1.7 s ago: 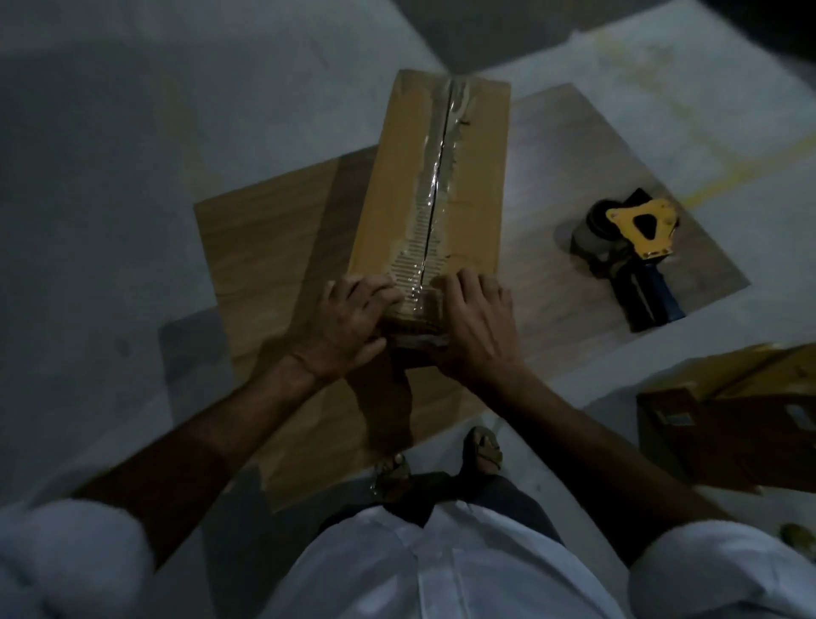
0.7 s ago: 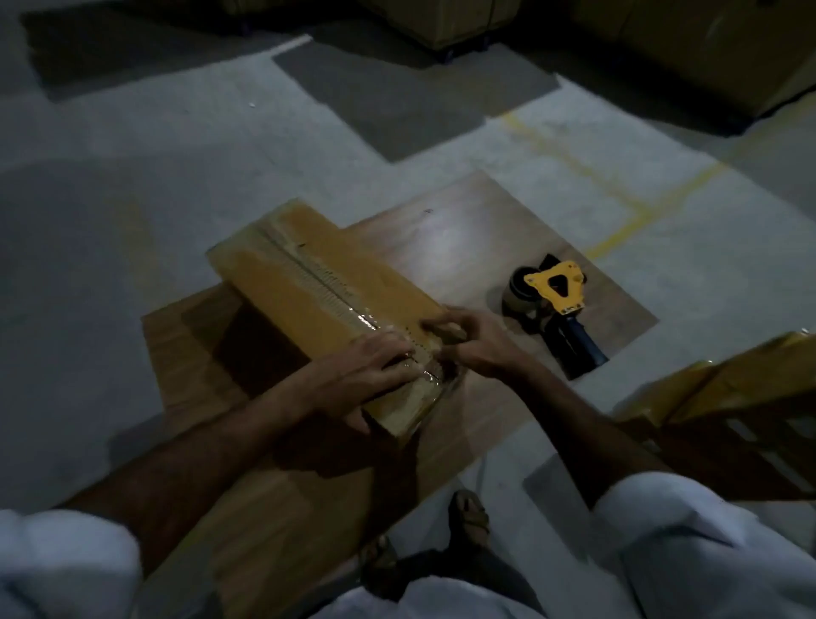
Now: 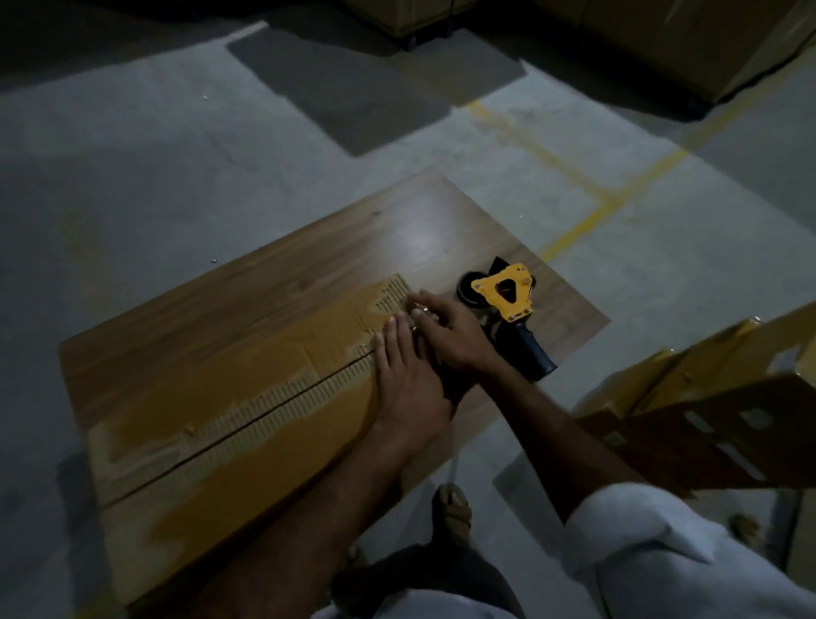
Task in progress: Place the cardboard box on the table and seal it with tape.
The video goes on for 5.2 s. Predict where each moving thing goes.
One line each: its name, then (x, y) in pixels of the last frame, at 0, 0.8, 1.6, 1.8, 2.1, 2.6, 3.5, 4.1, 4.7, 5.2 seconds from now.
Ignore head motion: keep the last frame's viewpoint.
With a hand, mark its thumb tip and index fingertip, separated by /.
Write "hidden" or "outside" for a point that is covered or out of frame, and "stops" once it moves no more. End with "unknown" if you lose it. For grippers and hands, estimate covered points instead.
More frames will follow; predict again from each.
long brown cardboard box: (255, 428) (288, 398) (286, 406) (286, 406) (286, 406) (286, 406) (286, 406) (275, 395) (277, 391) (279, 388)
yellow and black tape dispenser: (504, 306) (500, 304) (413, 223) (405, 236) (409, 251) (413, 253) (452, 303) (429, 278) (448, 293) (476, 317)
left hand: (462, 380)/(419, 315) (489, 311)/(460, 290) (385, 276)/(353, 249) (384, 287)/(364, 256) (383, 288)/(388, 277) (383, 291)/(393, 284) (395, 271)/(395, 284) (378, 261)/(369, 246) unknown
right hand: (417, 311)/(408, 296) (506, 346)/(514, 339) (419, 259)/(422, 269) (414, 271)/(416, 288) (416, 287)/(415, 304) (422, 290)/(423, 305) (457, 345)/(456, 366) (437, 322)/(442, 335) (453, 343)/(465, 355) (484, 371)/(497, 382)

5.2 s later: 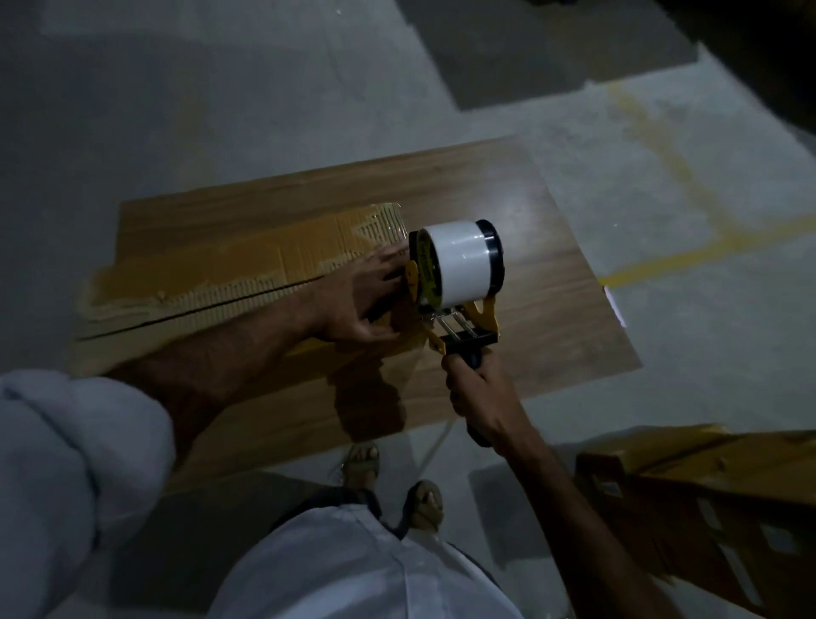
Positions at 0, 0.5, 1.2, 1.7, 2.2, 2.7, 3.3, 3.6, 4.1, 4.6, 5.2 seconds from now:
long brown cardboard box: (249, 300) (252, 302) (255, 306) (261, 302) (256, 293) (246, 289) (243, 289) (245, 289) (247, 285) (241, 284) (218, 291)
yellow and black tape dispenser: (458, 300) (464, 356) (466, 361) (463, 368) (527, 311) (513, 313) stops
left hand: (400, 333)/(430, 269) (393, 325)/(427, 281) (392, 322)/(426, 288) (399, 321)/(428, 287) (389, 328)/(409, 274) (394, 331)/(386, 287) (377, 353)/(381, 291) (395, 333)/(381, 294) (394, 333)/(382, 295) (378, 350)/(379, 294) (349, 372)/(347, 319)
right hand: (445, 359)/(455, 375) (454, 417)/(459, 437) (450, 425)/(464, 442) (444, 430)/(454, 443) (520, 360)/(533, 361) (436, 318)/(454, 293) (396, 338)/(401, 293) (397, 324)/(403, 293) (404, 322)/(399, 288) (394, 332)/(398, 291) (364, 347)/(372, 316)

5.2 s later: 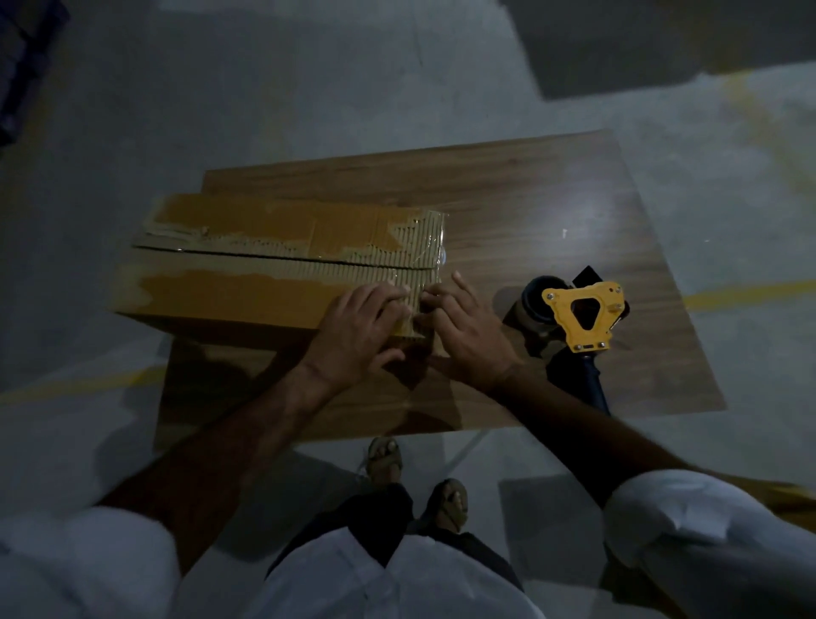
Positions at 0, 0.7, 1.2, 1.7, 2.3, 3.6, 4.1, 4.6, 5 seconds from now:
long brown cardboard box: (283, 265) (286, 245) (315, 224) (370, 200) (375, 203) (382, 197) (384, 200) stops
left hand: (398, 363)/(404, 310) (319, 359)/(368, 307) (362, 353)/(355, 304) (361, 317)/(363, 305) (374, 341)/(360, 310) (438, 320)/(419, 302) (429, 324)/(423, 302) (426, 326)/(421, 304) (419, 327)/(411, 304)
right hand: (417, 341)/(429, 310) (347, 384)/(373, 330) (364, 364)/(380, 301) (394, 314)/(403, 304) (404, 336)/(407, 310) (447, 322)/(450, 304) (440, 324)/(447, 303) (438, 319)/(445, 303) (429, 320)/(435, 303)

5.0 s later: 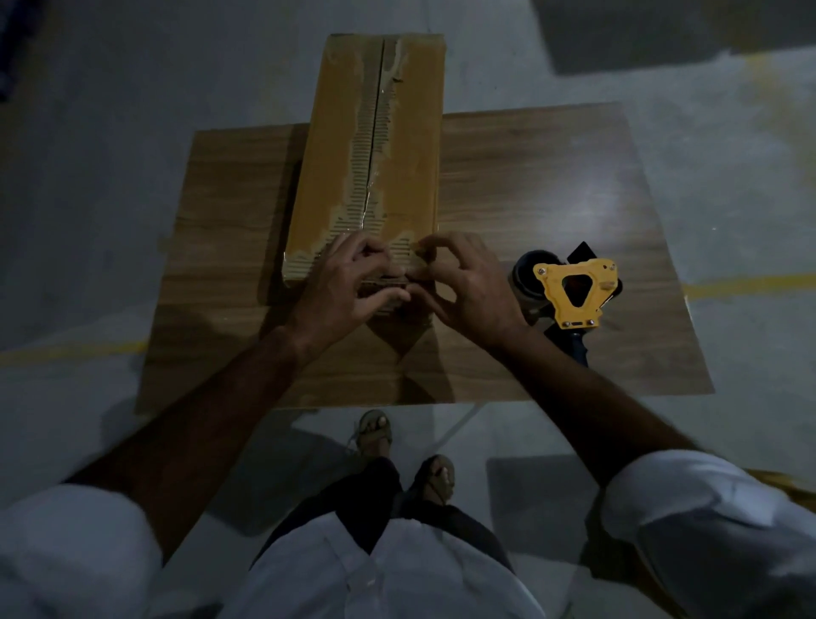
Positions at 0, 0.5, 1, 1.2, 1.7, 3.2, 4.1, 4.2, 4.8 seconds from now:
long brown cardboard box: (371, 160) (366, 161) (354, 153) (346, 152) (334, 151) (304, 172) (324, 166) (325, 163) (307, 175)
left hand: (401, 294)/(394, 271) (375, 289)/(368, 267) (340, 290)/(339, 265) (325, 285)/(329, 265) (273, 286)/(292, 249) (292, 307)/(298, 274) (343, 314)/(302, 278) (339, 323)/(303, 280) (345, 326)/(328, 277)
right hand: (412, 287)/(419, 271) (388, 286)/(398, 273) (373, 291)/(389, 271) (353, 292)/(366, 267) (307, 288)/(314, 262) (343, 307)/(327, 283) (343, 292)/(336, 269) (335, 299)/(335, 270) (342, 307)/(359, 276)

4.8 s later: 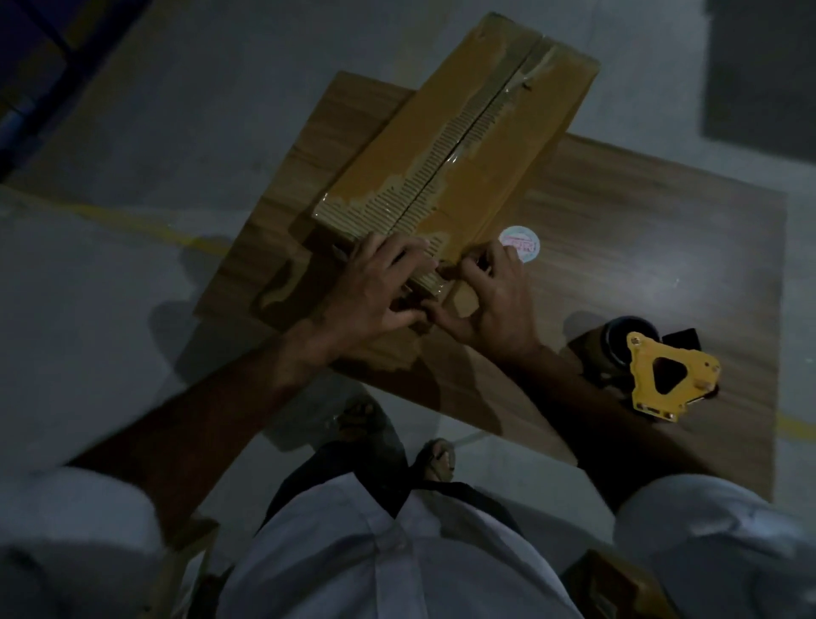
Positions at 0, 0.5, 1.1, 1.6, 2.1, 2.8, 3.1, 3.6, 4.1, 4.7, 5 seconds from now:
long brown cardboard box: (453, 156) (449, 150) (449, 159) (469, 150) (399, 199) (436, 198) (427, 197) (449, 200) (421, 224) (434, 236) (454, 237)
left hand: (424, 316)/(427, 263) (374, 275)/(407, 231) (349, 276)/(401, 252) (427, 272)/(453, 239) (448, 271)/(496, 215) (458, 192)/(463, 130) (437, 187)/(439, 126) (407, 297)/(467, 232) (470, 366)/(500, 278) (598, 357)/(626, 282) (668, 390)/(688, 315)
right hand: (429, 298)/(457, 274) (431, 314)/(447, 268) (489, 295)/(505, 268) (430, 292)/(486, 259) (520, 317)/(557, 267) (494, 196)/(537, 179) (430, 223)/(490, 202) (510, 216)/(557, 223) (517, 229)/(537, 201) (614, 331)/(646, 308) (636, 395)/(669, 406)

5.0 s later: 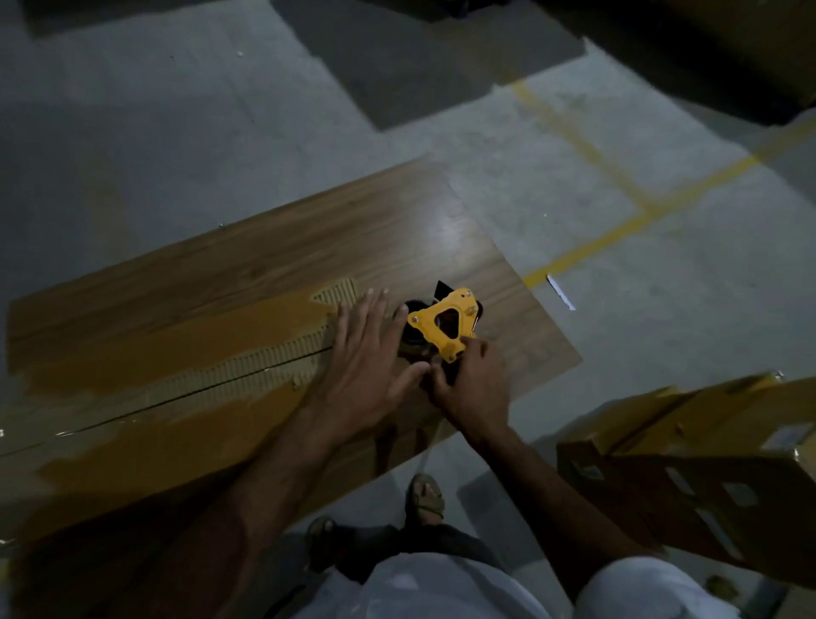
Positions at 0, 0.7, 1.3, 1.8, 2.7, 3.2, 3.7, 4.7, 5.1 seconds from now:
long brown cardboard box: (179, 406) (206, 392) (167, 392) stops
yellow and black tape dispenser: (444, 329) (426, 263) (372, 238) (346, 254) (378, 245) (379, 239) (382, 230) (387, 241) (384, 244)
left hand: (427, 357)/(402, 298) (346, 299)/(323, 259) (300, 200)/(305, 189) (295, 135)/(331, 166) (321, 278)/(316, 241) (340, 266)/(340, 263) (340, 263)/(340, 259) (331, 277)/(335, 263) (325, 282)/(327, 272)
right hand: (435, 362)/(460, 348) (426, 303)/(429, 318) (360, 282)/(354, 297) (329, 305)/(334, 325) (366, 294)/(363, 309) (356, 288)/(353, 305) (354, 281)/(353, 295) (361, 300)/(366, 315) (352, 298)/(352, 316)

